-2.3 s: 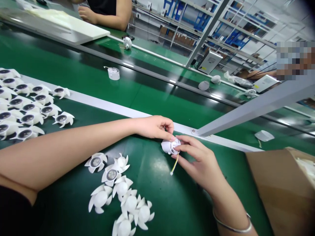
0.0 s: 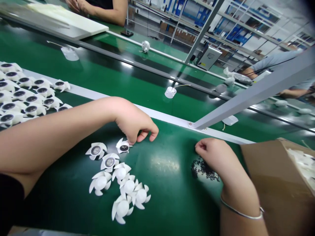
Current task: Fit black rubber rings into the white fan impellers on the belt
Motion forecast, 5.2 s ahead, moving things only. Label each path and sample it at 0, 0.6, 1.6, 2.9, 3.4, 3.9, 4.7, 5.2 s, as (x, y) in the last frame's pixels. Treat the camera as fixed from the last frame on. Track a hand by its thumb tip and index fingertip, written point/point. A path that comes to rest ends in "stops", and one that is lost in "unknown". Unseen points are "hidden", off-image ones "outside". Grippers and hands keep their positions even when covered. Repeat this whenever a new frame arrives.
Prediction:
white fan impeller: (124, 146) (155, 141) (160, 144) (150, 141) (150, 141) hidden hidden hidden
white round fan housing with wire: (230, 120) (230, 120) (230, 120) (175, 138) (166, 141) (159, 140) (158, 141) (191, 82)
left hand: (132, 140)/(150, 144) (150, 146)/(158, 143) (157, 151)/(166, 139) (169, 123)/(163, 125) (165, 132)/(163, 128) (163, 140)/(162, 131) (163, 139)/(160, 131) (162, 99)/(159, 107)
right hand: (200, 148)/(200, 154) (188, 142)/(188, 144) (166, 152)/(162, 148) (173, 149)/(173, 138) (168, 150)/(166, 144) (163, 148)/(162, 143) (159, 149)/(158, 145) (189, 122)/(207, 105)

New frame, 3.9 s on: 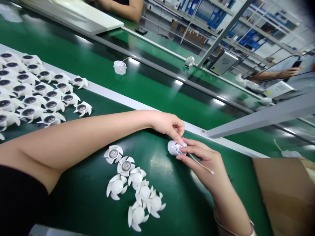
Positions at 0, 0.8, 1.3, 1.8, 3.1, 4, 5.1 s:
white round fan housing with wire: (176, 147) (177, 149) (217, 91) stops
left hand: (183, 148)/(179, 138) (182, 147)/(177, 138) (186, 106)/(177, 112) (190, 124)/(179, 124) outside outside outside
right hand: (180, 156)/(179, 150) (177, 157)/(176, 153) (209, 132)/(231, 116) unknown

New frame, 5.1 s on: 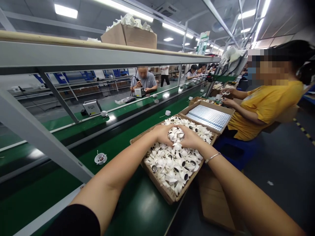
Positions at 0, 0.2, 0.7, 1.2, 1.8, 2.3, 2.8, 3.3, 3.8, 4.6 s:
bunch of white fan impellers: (176, 135) (176, 134) (173, 125) (155, 121) (25, 233) outside outside outside stops
white fan impeller: hidden hidden hidden hidden hidden (99, 228) (99, 228) (99, 228) (104, 224) outside
left hand: (172, 146)/(177, 125) (172, 145)/(178, 125) (172, 134)/(174, 120) (152, 136)/(153, 120) outside/(16, 226) outside/(23, 232) outside outside outside outside
right hand: (175, 144)/(174, 125) (176, 143)/(175, 124) (172, 133)/(171, 119) (155, 134)/(152, 120) outside/(7, 232) outside outside outside/(72, 221) (97, 234)/(101, 222) (86, 214)/(89, 213)

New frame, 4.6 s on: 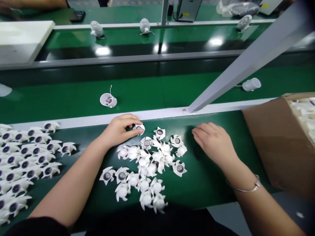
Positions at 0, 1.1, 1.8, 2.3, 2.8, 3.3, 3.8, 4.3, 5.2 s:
white fan impeller: (139, 128) (129, 129) (134, 129) (131, 131) (130, 130) hidden hidden hidden hidden
white round fan housing with wire: (108, 100) (108, 100) (108, 100) (125, 93) (162, 115) (152, 123) (147, 123) (132, 93) (132, 93)
white fan impeller: hidden hidden hidden hidden hidden hidden (146, 144) (145, 144) (142, 129)
left hand: (142, 133)/(143, 126) (135, 135)/(133, 125) (138, 135)/(138, 124) (135, 135)/(137, 125) (70, 103)/(58, 102) (108, 124)/(108, 114) (139, 129)/(136, 118) (144, 143)/(138, 127) (143, 139)/(143, 125)
right hand: (194, 132)/(194, 133) (138, 129)/(139, 131) (80, 108)/(72, 97) (76, 106)/(69, 91) (144, 128)/(143, 124) (142, 134)/(139, 132) (143, 135)/(137, 133) (165, 108)/(162, 95) (194, 129)/(192, 131)

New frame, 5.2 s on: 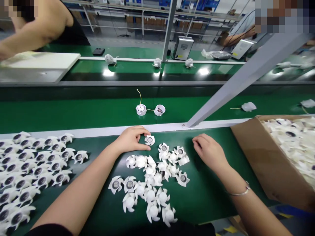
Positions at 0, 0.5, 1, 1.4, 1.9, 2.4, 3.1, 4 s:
white round fan housing with wire: (159, 110) (159, 110) (159, 110) (159, 110) (159, 110) (159, 110) (164, 128) (155, 132)
left hand: (150, 148)/(150, 136) (149, 145)/(150, 137) (147, 143)/(148, 138) (146, 141)/(148, 137) (147, 145)/(148, 139) (147, 145)/(148, 137) (143, 129)/(145, 125) (147, 131)/(146, 128)
right hand: (194, 141)/(192, 142) (153, 138)/(154, 142) (150, 137)/(149, 138) (147, 137)/(148, 136) (150, 141)/(149, 141) (119, 114)/(123, 104) (151, 132)/(152, 128) (154, 138)/(154, 134)

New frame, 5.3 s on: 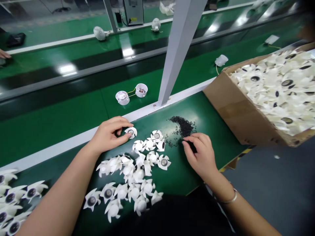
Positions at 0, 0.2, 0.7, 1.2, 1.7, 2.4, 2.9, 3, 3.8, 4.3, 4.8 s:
white round fan housing with wire: (141, 90) (141, 90) (141, 90) (141, 90) (141, 90) (84, 111) (128, 113) (132, 122) (129, 130) (129, 130) (125, 97)
white fan impeller: (139, 147) (139, 147) (139, 147) (139, 147) (139, 147) (139, 147) (139, 147) (139, 147) (139, 147) (139, 147) (121, 150)
left hand: (131, 134)/(133, 127) (130, 132)/(133, 128) (130, 137)/(132, 131) (128, 136)/(131, 126) (126, 137)/(129, 128) (127, 137)/(128, 128) (129, 136)/(130, 125) (126, 131)/(128, 124) (128, 127)/(130, 124) (126, 129)/(127, 123) (118, 160)/(124, 150)
right hand: (184, 144)/(182, 139) (180, 141)/(178, 141) (172, 136)/(173, 138) (139, 136)/(139, 138) (134, 131)/(134, 132) (92, 120)/(88, 101) (126, 117)/(126, 108) (134, 125)/(137, 119) (131, 139)/(128, 132) (131, 140)/(127, 134) (162, 114)/(161, 110)

